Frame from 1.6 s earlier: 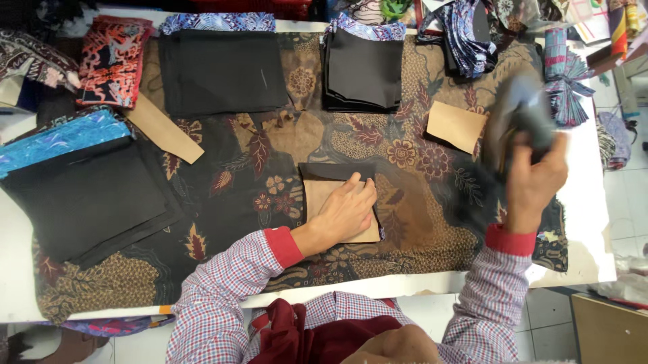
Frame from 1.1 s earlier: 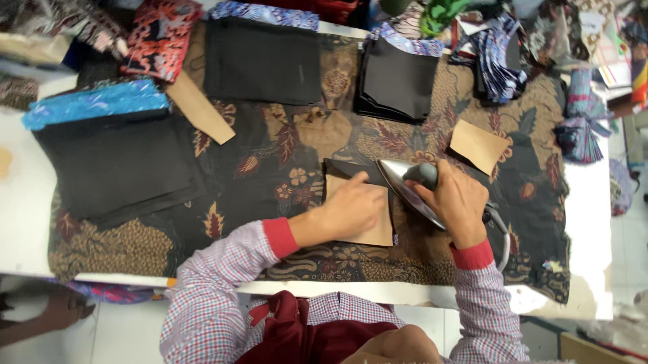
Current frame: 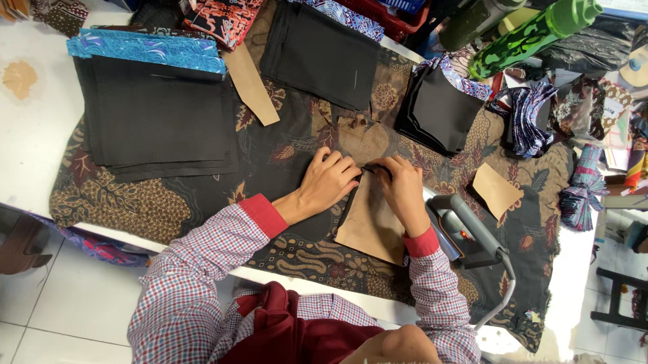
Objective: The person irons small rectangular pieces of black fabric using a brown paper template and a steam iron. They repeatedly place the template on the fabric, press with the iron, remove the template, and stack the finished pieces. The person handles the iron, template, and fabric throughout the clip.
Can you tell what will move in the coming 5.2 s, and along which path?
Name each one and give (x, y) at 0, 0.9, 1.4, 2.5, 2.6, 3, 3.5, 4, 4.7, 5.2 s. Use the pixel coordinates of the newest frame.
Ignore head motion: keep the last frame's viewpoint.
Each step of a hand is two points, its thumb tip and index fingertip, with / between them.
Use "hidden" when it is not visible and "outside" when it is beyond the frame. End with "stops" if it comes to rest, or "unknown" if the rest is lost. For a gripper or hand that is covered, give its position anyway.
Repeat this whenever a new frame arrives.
steam iron: (464, 231) (464, 231) (464, 231) (461, 221) (451, 220) (428, 199) (398, 184) (415, 207) (564, 260) (572, 265)
large square brown paper template: (373, 220) (374, 222) (373, 221) (377, 227) (377, 227) (377, 227) (377, 227) (377, 227) (379, 230) (385, 234)
black fabric piece with patterned trim: (373, 202) (374, 204) (374, 205) (381, 208) (382, 210) (381, 212) (384, 214) (385, 218) (389, 222) (392, 224)
left hand: (355, 183)/(357, 172) (354, 185)/(363, 174) (358, 192)/(362, 183) (359, 194)/(362, 181) (359, 195)/(361, 182) (360, 196)/(360, 185) (361, 193)/(357, 176) (350, 184)/(367, 179) (373, 267)/(384, 252) (374, 271)/(385, 255)
right hand: (379, 170)/(372, 163) (369, 163)/(377, 164) (370, 175)/(369, 170) (408, 201)/(419, 182) (440, 205)/(473, 193) (416, 192)/(445, 189) (386, 190)/(415, 181) (404, 209)/(428, 200) (574, 276)/(566, 273) (478, 226)/(507, 212)

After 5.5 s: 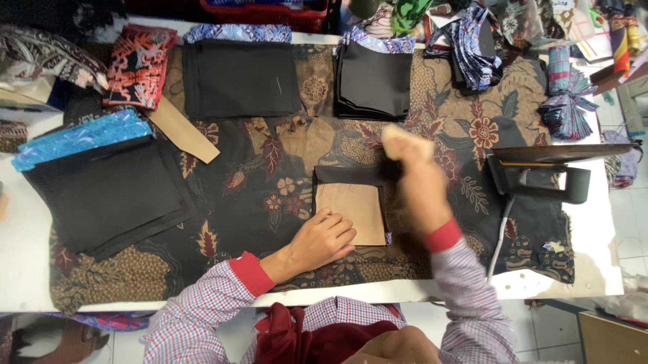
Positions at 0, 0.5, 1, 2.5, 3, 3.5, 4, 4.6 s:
large square brown paper template: (350, 213) (338, 209) (346, 207) (261, 183) stops
small brown cardboard piece: (407, 145) (344, 182) (466, 184) (507, 182) stops
black fabric piece with patterned trim: (350, 202) (343, 200) (346, 199) (349, 201) (363, 178) (386, 64) (378, 55) (379, 55)
left hand: (350, 247)/(351, 232) (345, 242)/(346, 237) (344, 241)/(351, 227) (324, 248)/(325, 232) (331, 169)/(328, 140) (360, 8)/(361, 9) (357, 3)/(349, 9) (361, 18)/(348, 9)
right hand: (410, 163)/(401, 153) (342, 204)/(325, 178) (439, 203)/(441, 173) (393, 226)/(395, 221) (422, 179)/(425, 171) (454, 19)/(454, 12) (426, 13)/(431, 11) (430, 45)/(439, 39)

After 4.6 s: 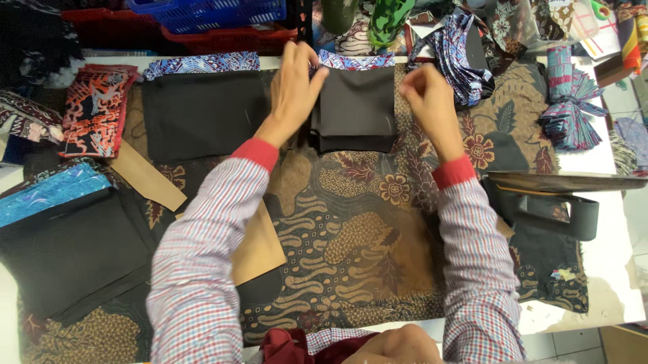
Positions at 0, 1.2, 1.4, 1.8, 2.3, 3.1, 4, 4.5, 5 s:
steam iron: (549, 199) (549, 199) (549, 199) (534, 174) (402, 164) (518, 154) (487, 169) (408, 171) (511, 160)
black fabric piece with patterned trim: (356, 97) (355, 102) (345, 107) stops
left hand: (326, 73)/(312, 66) (320, 143)/(320, 141) (309, 144)/(309, 143) (215, 145)/(215, 131) (223, 152)/(210, 136) (218, 154)/(215, 147) (208, 65)/(210, 61) (199, 66)/(201, 65) (191, 63)/(194, 65)
right hand: (402, 89)/(411, 82) (407, 158)/(395, 141) (468, 209)/(492, 210) (545, 180)/(574, 171) (388, 145)/(418, 135) (537, 139)/(546, 129) (480, 158)/(510, 156) (390, 156)/(410, 134) (530, 160)/(522, 161)

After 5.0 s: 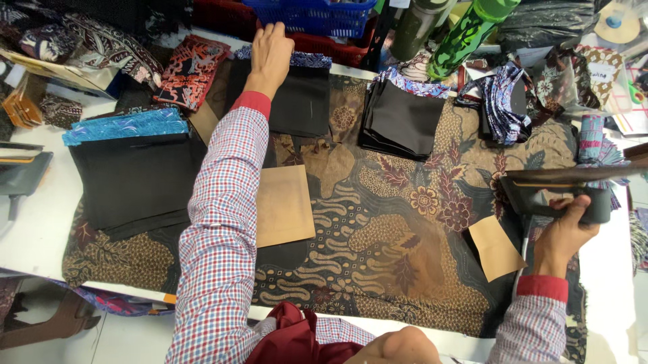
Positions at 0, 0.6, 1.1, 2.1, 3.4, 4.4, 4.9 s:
steam iron: (562, 192) (537, 209) stops
large square brown paper template: (279, 206) (279, 206) (272, 209) (490, 266) (347, 261) (351, 264) (352, 266)
black fabric piece with patterned trim: (287, 93) (277, 98) (277, 99) (347, 69) (348, 249) (351, 254) (352, 256)
left hand: (284, 49)/(286, 51) (280, 67)/(285, 56) (275, 66)/(283, 52) (325, 57)/(332, 53) (310, 274)/(306, 246) (318, 300)/(321, 242) (315, 300)/(321, 246)
right hand: (582, 196)/(572, 197) (490, 227)/(497, 230) (284, 242)/(276, 221) (501, 317)/(503, 307) (369, 304)/(357, 283) (372, 302)/(377, 275) (373, 305)/(377, 277)

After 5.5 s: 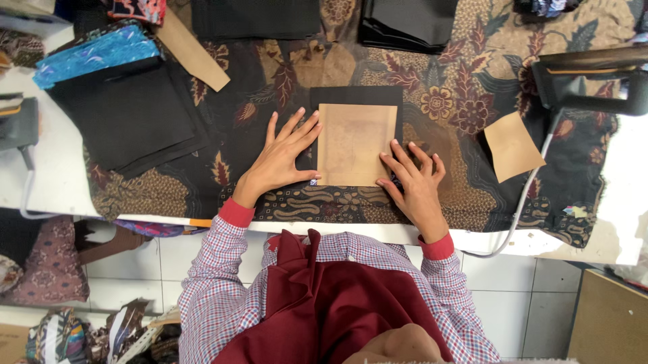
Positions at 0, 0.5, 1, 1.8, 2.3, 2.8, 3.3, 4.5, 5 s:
steam iron: (594, 79) (594, 79) (594, 79) (594, 79) (594, 79) (518, 129) (416, 171) (413, 135) (479, 141)
left hand: (319, 180)/(321, 124) (327, 183)/(334, 124) (355, 178)/(379, 132) (363, 183)/(409, 148) (363, 183)/(398, 146) (365, 183)/(396, 144) (363, 182)/(392, 140) (366, 180)/(387, 130) (366, 183)/(400, 139)
right hand: (379, 183)/(384, 156) (380, 181)/(384, 154) (387, 175)/(402, 150) (380, 192)/(391, 171) (563, 129)/(627, 132) (529, 138)/(538, 132) (422, 176)/(438, 189) (416, 135)/(438, 140) (494, 149)/(511, 152)

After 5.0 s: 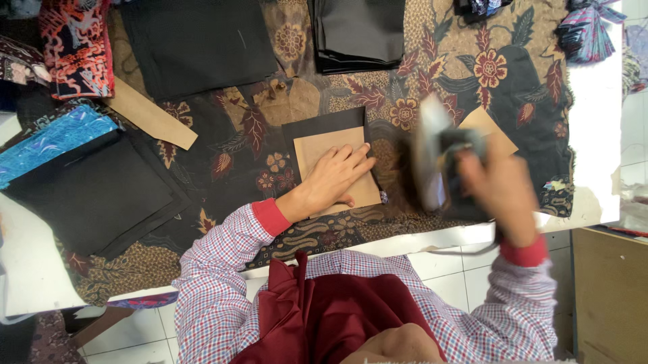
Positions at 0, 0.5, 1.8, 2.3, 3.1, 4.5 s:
steam iron: (448, 157) (550, 54) (537, 61) stops
small brown cardboard piece: (488, 131) (488, 131) (381, 164) (367, 122) (445, 107) (445, 107)
left hand: (348, 207)/(371, 159) (347, 207)/(368, 161) (336, 201)/(342, 141) (334, 202)/(353, 128) (309, 192)/(310, 167) (301, 213)/(293, 183)
right hand: (463, 155)/(479, 154) (550, 75)/(567, 66) (385, 178)/(365, 159) (368, 137)/(350, 121) (323, 205)/(313, 160) (321, 203)/(303, 163)

